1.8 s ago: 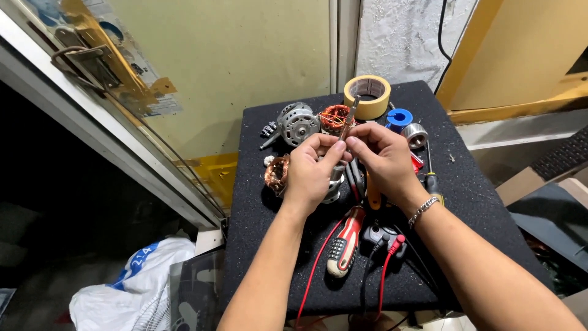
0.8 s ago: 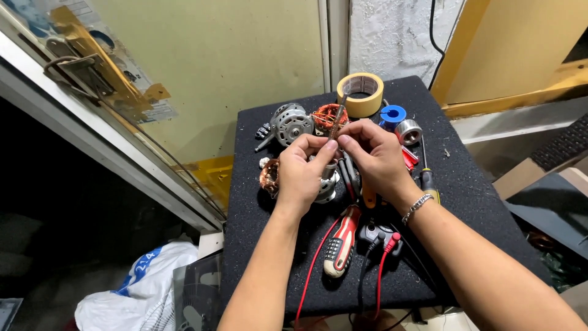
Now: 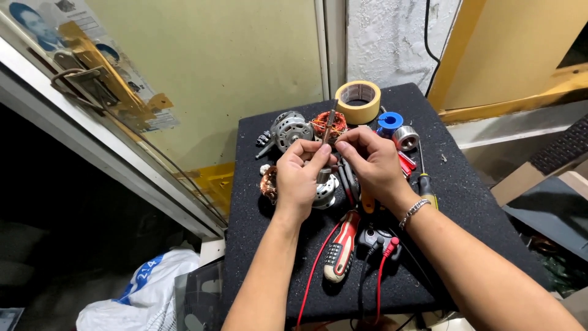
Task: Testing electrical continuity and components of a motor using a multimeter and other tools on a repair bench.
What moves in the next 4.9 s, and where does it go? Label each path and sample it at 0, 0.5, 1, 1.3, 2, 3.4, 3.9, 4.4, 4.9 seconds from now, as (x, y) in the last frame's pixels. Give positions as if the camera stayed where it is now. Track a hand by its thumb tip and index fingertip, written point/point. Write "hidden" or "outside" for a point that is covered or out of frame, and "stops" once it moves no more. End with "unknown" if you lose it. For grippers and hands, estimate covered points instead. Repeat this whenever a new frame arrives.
motor rotor with steel shaft: (326, 141) (329, 142) (332, 143) (328, 145) (324, 152) (319, 150) (334, 150) (316, 151) (323, 154)
left hand: (328, 146)/(326, 147) (328, 148)/(330, 148) (328, 147)/(335, 148) (327, 152)/(328, 151) (313, 153)/(319, 160) (314, 157)/(314, 159) (338, 159)/(330, 156) (312, 146)/(321, 146) (325, 151)/(321, 154)
right hand: (337, 142)/(332, 141) (337, 143)/(333, 143) (336, 145)/(332, 145) (332, 147)/(329, 145) (336, 155)/(332, 149) (337, 155)/(333, 147) (337, 149)/(331, 144) (333, 149)/(329, 144) (340, 143)/(337, 140)

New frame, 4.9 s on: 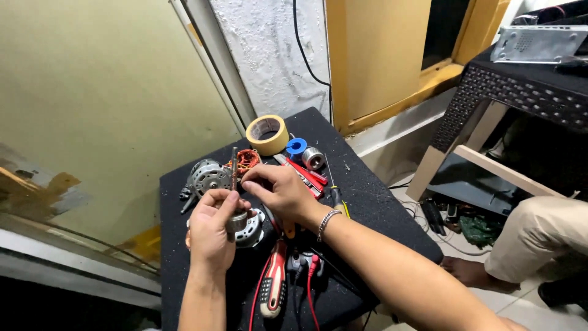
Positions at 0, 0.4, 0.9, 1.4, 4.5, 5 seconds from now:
right hand: (243, 183)/(240, 181) (243, 185)/(242, 184) (243, 188)/(241, 186) (243, 185)/(240, 183) (253, 182)/(251, 179) (252, 184)/(250, 181)

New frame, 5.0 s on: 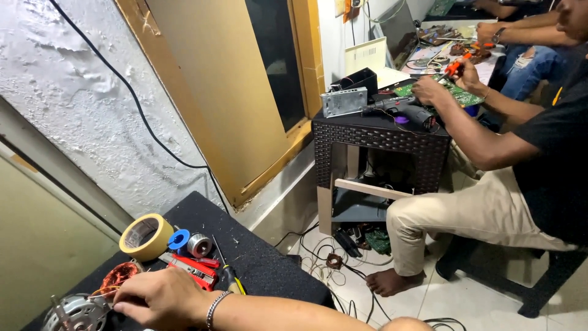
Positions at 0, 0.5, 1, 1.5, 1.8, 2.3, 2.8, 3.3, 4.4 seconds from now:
motor rotor with steel shaft: hidden (77, 328) outside outside outside outside outside outside outside
right hand: (118, 304)/(118, 301) (120, 308)/(118, 305) (109, 319)/(105, 317) (106, 320)/(102, 319) (108, 320)/(102, 321) (107, 323)/(104, 320) (106, 325)/(103, 323) (106, 325)/(100, 326) outside

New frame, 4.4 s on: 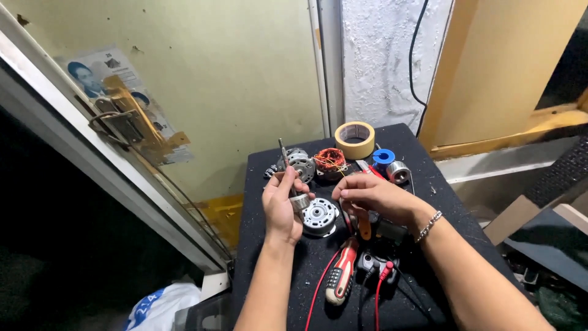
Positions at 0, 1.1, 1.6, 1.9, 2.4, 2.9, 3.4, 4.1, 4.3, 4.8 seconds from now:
motor rotor with steel shaft: (293, 181) (312, 177) (314, 179) (319, 182) (316, 187) (316, 192) stops
thin copper wire: (333, 195) (349, 166) (350, 165) (350, 166) (348, 168) (348, 169) (349, 172) (361, 186) (376, 191) (373, 195)
left hand: (290, 166)/(296, 174) (313, 174)/(316, 179) (315, 175)/(317, 180) (323, 185)/(319, 187) (318, 186)/(315, 188) (319, 193)/(318, 193) (359, 191)/(358, 190) (361, 195)/(360, 204) (365, 200)/(359, 211) (345, 196)/(344, 205)
right hand: (338, 194)/(341, 200) (357, 164)/(358, 165) (356, 164)/(357, 165) (357, 165)/(357, 166) (354, 167)/(354, 167) (356, 168)/(353, 167) (356, 172)/(349, 166) (363, 187)/(360, 179) (392, 194)/(387, 185) (399, 212)/(384, 183)

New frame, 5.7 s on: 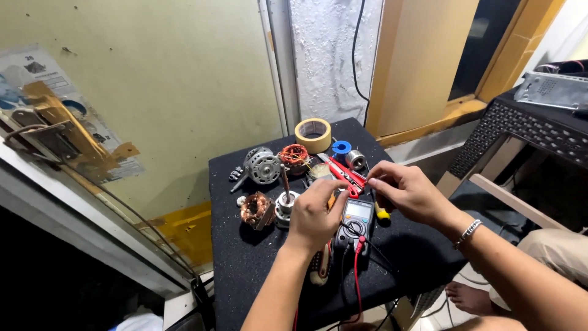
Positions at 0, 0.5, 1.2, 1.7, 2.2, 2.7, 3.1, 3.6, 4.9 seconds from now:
thin copper wire: (358, 184) (358, 189) (411, 184) (496, 160) (409, 213) (392, 207) (373, 200) (342, 189) (552, 117)
left hand: (350, 190)/(349, 186) (343, 189)/(344, 192) (338, 196)/(339, 202) (341, 198)/(340, 205) (337, 189)/(335, 196) (333, 186)/(332, 197) (337, 188)/(335, 199) (340, 188)/(339, 200) (322, 192)/(322, 202)
right hand: (372, 185)/(366, 187) (378, 194)/(373, 192) (484, 167)/(482, 166) outside (555, 289)/(557, 287) outside (359, 204)/(353, 192) (350, 195)/(336, 184) outside

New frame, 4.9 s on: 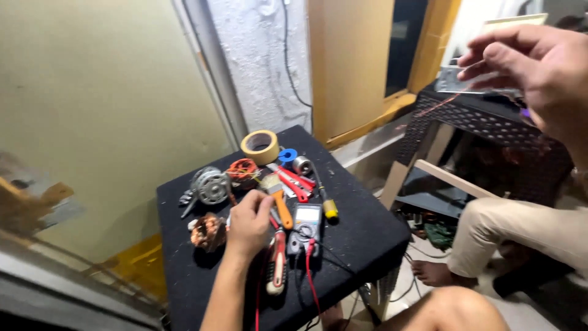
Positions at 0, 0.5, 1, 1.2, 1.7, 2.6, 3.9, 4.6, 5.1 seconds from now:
thin copper wire: (439, 104) hidden hidden hidden hidden hidden outside (44, 330) hidden
left hand: (269, 199)/(270, 208) (264, 190)/(268, 197) (269, 189)/(272, 199) (274, 190)/(275, 202) (257, 184)/(262, 191) (205, 172)/(198, 156) unknown

